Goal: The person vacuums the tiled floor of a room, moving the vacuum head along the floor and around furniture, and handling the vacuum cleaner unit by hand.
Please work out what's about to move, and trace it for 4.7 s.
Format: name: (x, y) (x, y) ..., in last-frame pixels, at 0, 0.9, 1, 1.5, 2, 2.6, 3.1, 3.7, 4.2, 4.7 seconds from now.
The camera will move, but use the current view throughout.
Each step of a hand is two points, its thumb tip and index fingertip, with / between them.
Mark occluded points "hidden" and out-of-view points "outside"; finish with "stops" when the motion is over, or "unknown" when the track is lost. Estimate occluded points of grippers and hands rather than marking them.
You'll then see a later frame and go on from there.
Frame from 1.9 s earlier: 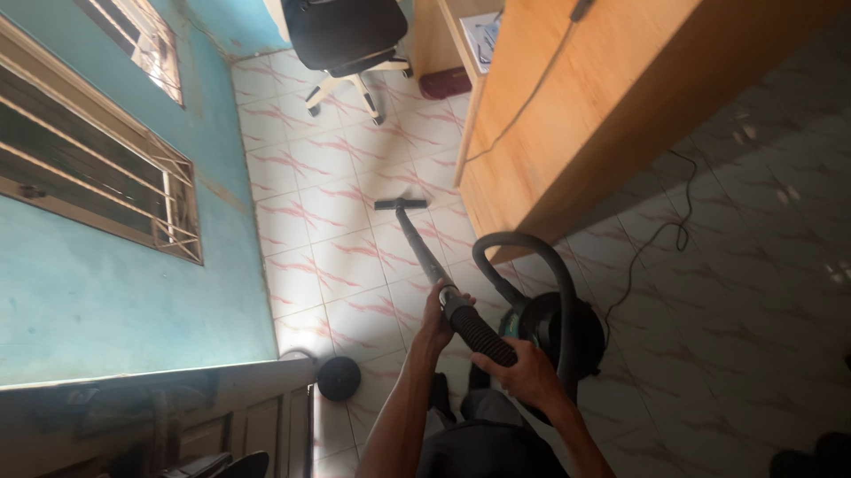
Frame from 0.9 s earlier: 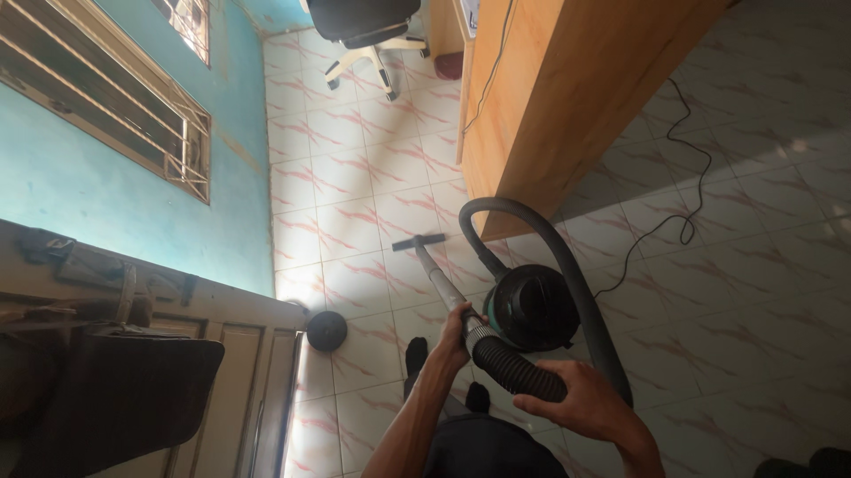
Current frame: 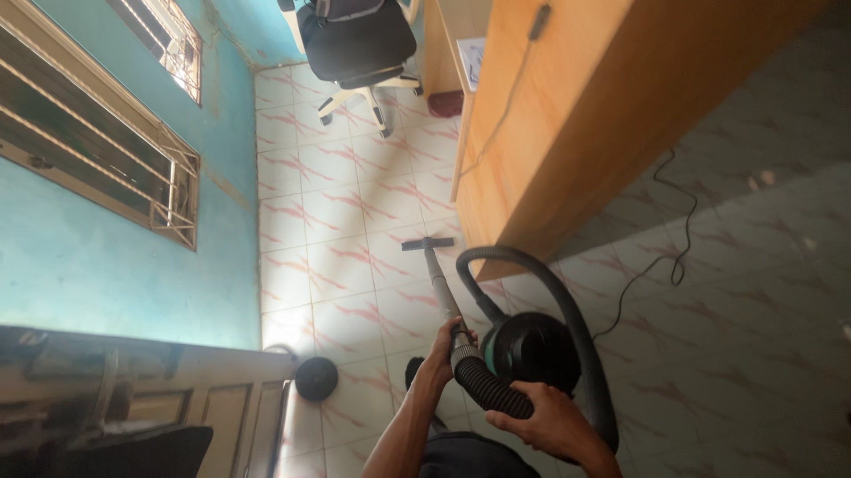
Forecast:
grey vacuum wand with floor head and hose: (447, 300) (398, 194) (393, 182) (375, 121) (346, 87) (332, 74) (336, 68) (344, 79) (346, 109) (390, 148)
left hand: (458, 316)/(468, 328) (408, 214)/(420, 224) (402, 201)/(412, 209) (381, 144)/(392, 156) (351, 110)/(362, 120) (341, 102)/(353, 110) (341, 95)/(353, 103) (358, 111)/(362, 122) (361, 142)/(366, 153) (402, 181)/(411, 194)
right hand: (490, 417)/(508, 409) (409, 252)/(418, 261) (403, 234)/(415, 248) (375, 165)/(385, 176) (350, 126)/(359, 137) (334, 104)/(348, 112) (330, 93)/(344, 107) (338, 108)/(349, 122) (349, 142)/(362, 158) (398, 195)/(407, 210)

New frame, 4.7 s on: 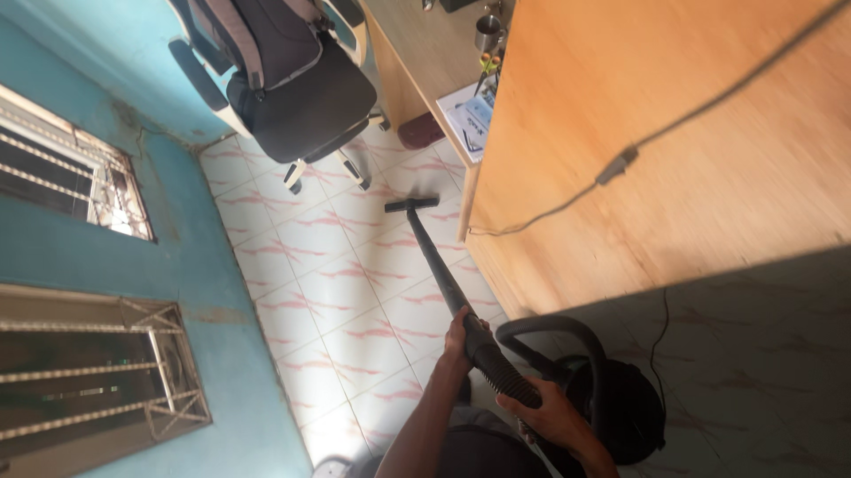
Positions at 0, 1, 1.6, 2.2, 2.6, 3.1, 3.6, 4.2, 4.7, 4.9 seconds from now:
grey vacuum wand with floor head and hose: (449, 288) (540, 474) outside outside outside outside outside (528, 430) (490, 338) (466, 300)
left hand: (464, 307)/(477, 320) outside outside outside outside outside outside (541, 433)/(567, 446) (506, 357)/(526, 368) (483, 321)/(500, 331)
right hand: (499, 399)/(507, 402) outside outside outside outside outside outside outside (570, 475)/(578, 465) (536, 410)/(541, 405)

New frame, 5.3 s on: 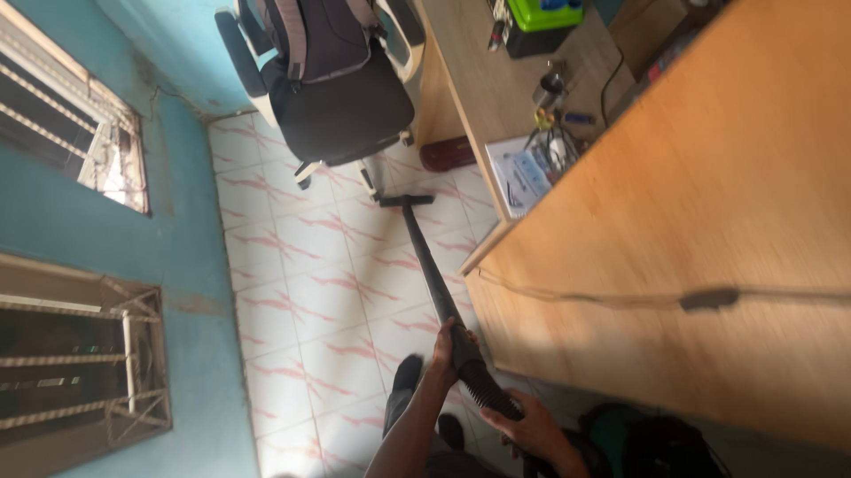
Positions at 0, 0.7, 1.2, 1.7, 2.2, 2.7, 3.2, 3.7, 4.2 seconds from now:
grey vacuum wand with floor head and hose: (440, 293) (436, 255) (418, 227) (394, 224) (418, 261) (468, 333) (497, 444) outside outside
left hand: (452, 317)/(468, 333) (459, 280)/(466, 294) (431, 252)/(434, 264) (410, 253)/(401, 262) (422, 286)/(435, 303) (469, 360)/(484, 376) (496, 461)/outside outside outside
right hand: (484, 414)/(493, 406) (482, 370)/(481, 378) (437, 323)/(438, 339) (397, 312)/(404, 325) (435, 369)/(446, 374) outside/(514, 477) outside outside outside

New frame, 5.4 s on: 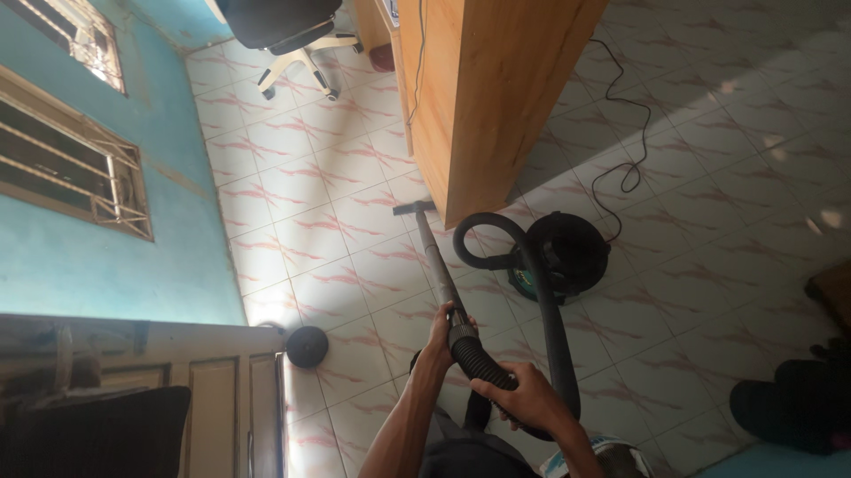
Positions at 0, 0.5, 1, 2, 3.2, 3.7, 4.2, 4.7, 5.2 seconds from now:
grey vacuum wand with floor head and hose: (443, 280) (469, 298) (491, 281) (513, 261) (598, 215) (620, 188) (657, 139) (686, 133) (689, 138)
left hand: (451, 301)/(466, 315) (473, 318)/(496, 328) (505, 292)/(523, 306) (519, 270)/(529, 271) (595, 231)/(605, 233) (622, 204)/(630, 207) (629, 171)/(636, 173) (651, 163)/(653, 166) (656, 159)/(659, 158)
right hand: (475, 385)/(485, 386) (540, 406)/(541, 389) (617, 375)/(603, 352) (667, 255)/(641, 244) (768, 186)/(734, 183) (789, 146)/(757, 143) (800, 71)/(760, 76) (805, 56)/(761, 64) (804, 56)/(766, 59)

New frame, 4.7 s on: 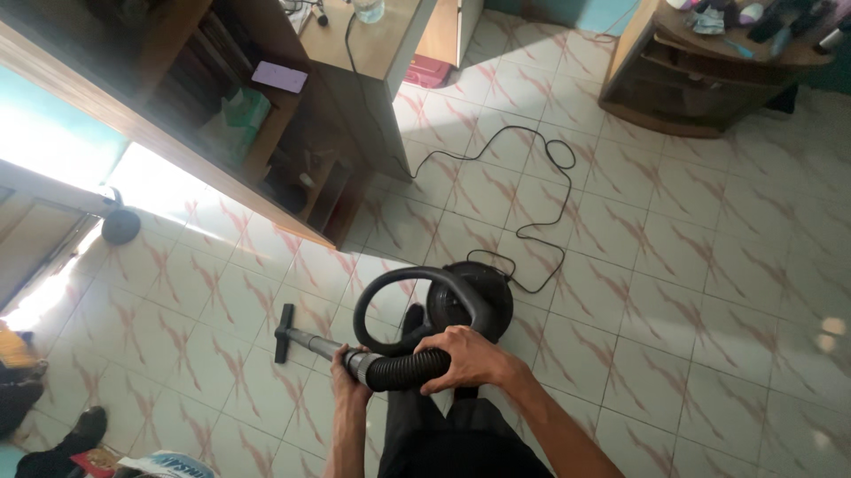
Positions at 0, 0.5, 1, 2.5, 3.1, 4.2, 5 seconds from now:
grey vacuum wand with floor head and hose: (327, 349) (329, 355) (375, 335) (367, 256) (307, 256) (421, 267) (500, 293)
left hand: (345, 342)/(353, 345) (356, 342)/(367, 344) (411, 324)/(421, 329) (419, 274)/(415, 271) (353, 262)/(348, 259) (448, 272)/(459, 267) (505, 294)/(520, 283)
right hand: (427, 394)/(422, 357) (441, 393)/(434, 358) (503, 370)/(499, 338) (439, 265)/(461, 269) (359, 266)/(382, 271) (498, 274)/(518, 274) (634, 303)/(648, 297)

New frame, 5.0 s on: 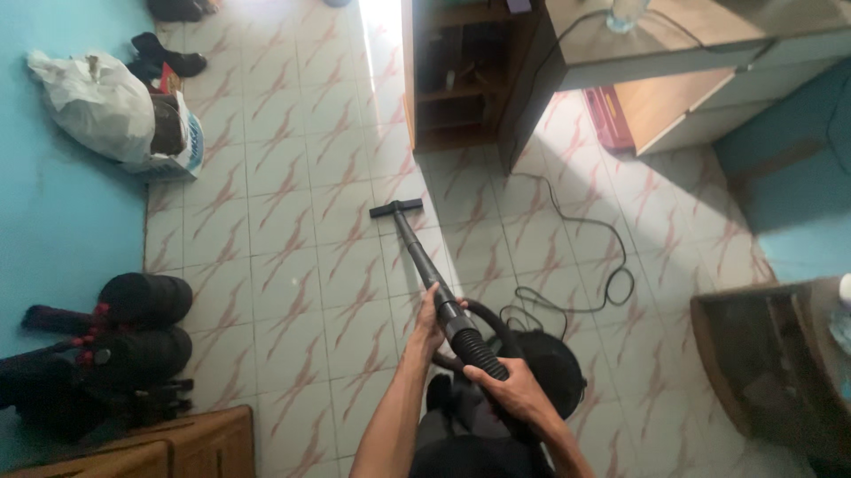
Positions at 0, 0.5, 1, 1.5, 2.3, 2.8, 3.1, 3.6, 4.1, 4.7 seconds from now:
grey vacuum wand with floor head and hose: (427, 270) (428, 302) (460, 327) (482, 354) (512, 332) (489, 277) (483, 250) (478, 227) (483, 253) (507, 309)
left hand: (436, 286)/(454, 298) (454, 318)/(459, 327) (487, 343)/(486, 347) (503, 371)/(493, 371) (523, 347)/(520, 349) (502, 301)/(497, 305) (495, 278)/(490, 282) (489, 252)/(491, 261) (513, 302)/(520, 312) (547, 364)/(552, 370)
right hand: (468, 370)/(484, 386) (476, 424)/(493, 436) (520, 461)/(537, 469) outside (583, 464)/outside (545, 386)/(561, 410) (530, 349)/(547, 374) (526, 315)/(538, 335) (530, 328)/(535, 346) (559, 363)/(553, 367)

